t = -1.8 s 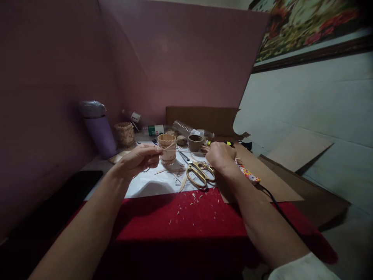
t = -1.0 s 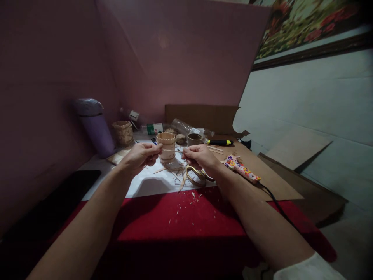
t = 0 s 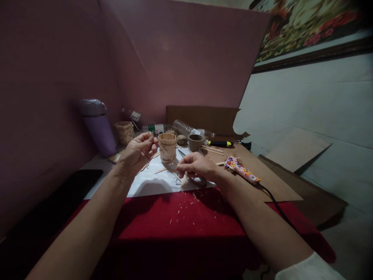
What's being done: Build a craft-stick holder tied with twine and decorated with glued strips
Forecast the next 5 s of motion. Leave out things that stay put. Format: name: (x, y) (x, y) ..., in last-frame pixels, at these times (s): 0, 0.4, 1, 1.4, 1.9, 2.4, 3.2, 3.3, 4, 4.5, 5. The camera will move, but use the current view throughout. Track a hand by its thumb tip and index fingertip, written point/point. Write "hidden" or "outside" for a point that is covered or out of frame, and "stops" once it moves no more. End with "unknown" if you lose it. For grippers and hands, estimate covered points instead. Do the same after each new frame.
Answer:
short piece of jute twine: (167, 152) (164, 154) (165, 154) (168, 155) (176, 156) (178, 158) (176, 155) (178, 155) (177, 153) (175, 155) (176, 153)
left hand: (156, 137)/(153, 136) (148, 133)/(149, 137) (148, 133)/(150, 137) (152, 135)/(154, 136) (177, 152)/(174, 150) (182, 155)/(178, 158) (179, 155)/(177, 152) (179, 155)/(178, 152) (178, 152)/(177, 155) (175, 154)/(173, 157) (177, 153)/(178, 151)
right hand: (175, 168)/(179, 172) (177, 168)/(179, 170) (182, 169)/(181, 169) (183, 173)/(181, 173) (177, 150)/(177, 153) (177, 152)/(180, 156) (177, 156)/(181, 160) (178, 155)/(182, 160) (177, 153)/(181, 160) (176, 156)/(177, 161) (176, 154)/(180, 158)

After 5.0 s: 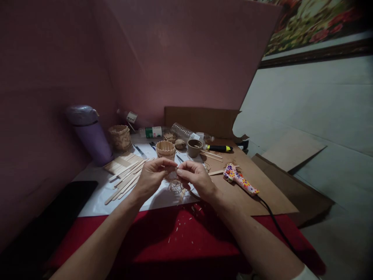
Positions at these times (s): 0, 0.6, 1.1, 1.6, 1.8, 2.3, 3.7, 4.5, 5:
left hand: (176, 168)/(177, 166) (177, 168)/(178, 171) (175, 168)/(175, 172) (175, 170)/(174, 174) (175, 169)/(173, 176) (178, 170)/(180, 172) (175, 167)/(174, 171) stops

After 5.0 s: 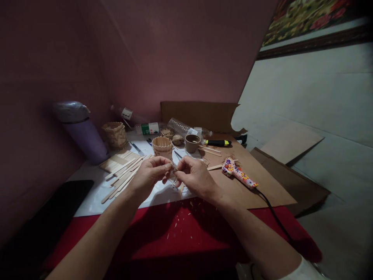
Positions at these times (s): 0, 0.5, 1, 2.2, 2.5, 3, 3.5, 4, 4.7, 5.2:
left hand: (174, 166)/(171, 167) (174, 166)/(171, 167) (173, 166)/(169, 167) (170, 166)/(169, 165) (170, 164)/(169, 163) (168, 163)/(165, 161) (171, 165)/(167, 167) (173, 166)/(170, 164) (175, 164)/(171, 167) (177, 167)/(173, 171)
right hand: (174, 172)/(178, 173) (179, 174)/(178, 175) (181, 169)/(178, 170) (170, 170)/(177, 173) (173, 172)/(179, 176) (179, 171)/(176, 172) (181, 165)/(180, 168) (180, 166)/(179, 168) (172, 170)/(172, 171) (174, 171)/(176, 175)

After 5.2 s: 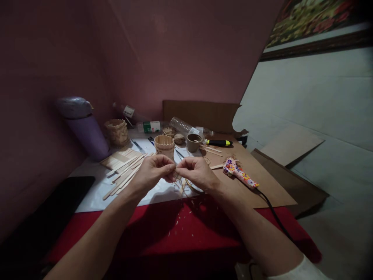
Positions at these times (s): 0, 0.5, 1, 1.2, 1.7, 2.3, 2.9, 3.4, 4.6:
left hand: (180, 165)/(175, 168) (179, 164)/(176, 163) (180, 167)/(178, 164) (180, 167)/(178, 166) (174, 167)/(175, 170) (178, 162)/(173, 167) (178, 167)/(175, 159) (176, 164)/(174, 164) (176, 161)/(170, 164)

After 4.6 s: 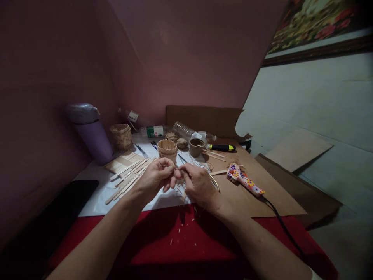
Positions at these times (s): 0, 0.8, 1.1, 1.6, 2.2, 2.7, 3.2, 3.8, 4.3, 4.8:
short piece of jute twine: (177, 168) (172, 174) (166, 175) (175, 169) (176, 169) (177, 168) (174, 168) stops
left hand: (178, 166)/(173, 169) (177, 165)/(173, 168) (172, 160)/(168, 164) (176, 165)/(173, 165) (180, 166)/(177, 168) (176, 164)/(174, 168) (174, 166)/(171, 165) (172, 168)/(170, 166) (173, 168)/(170, 165) (175, 165)/(171, 166)
right hand: (183, 172)/(178, 174) (172, 183)/(176, 188) (173, 182)/(174, 185) (176, 171)/(176, 176) (175, 176)/(174, 173) (181, 172)/(179, 172) (183, 171)/(176, 167) (184, 179)/(177, 171) (184, 182)/(178, 169) (180, 171)/(178, 170)

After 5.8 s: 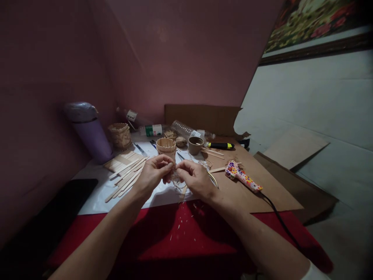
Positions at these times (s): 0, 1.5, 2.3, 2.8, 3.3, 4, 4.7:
right hand: (179, 170)/(177, 173) (175, 177)/(176, 178) (178, 176)/(174, 176) (177, 171)/(178, 174) (176, 171)/(180, 176) (180, 167)/(181, 171) (180, 167)/(181, 170)

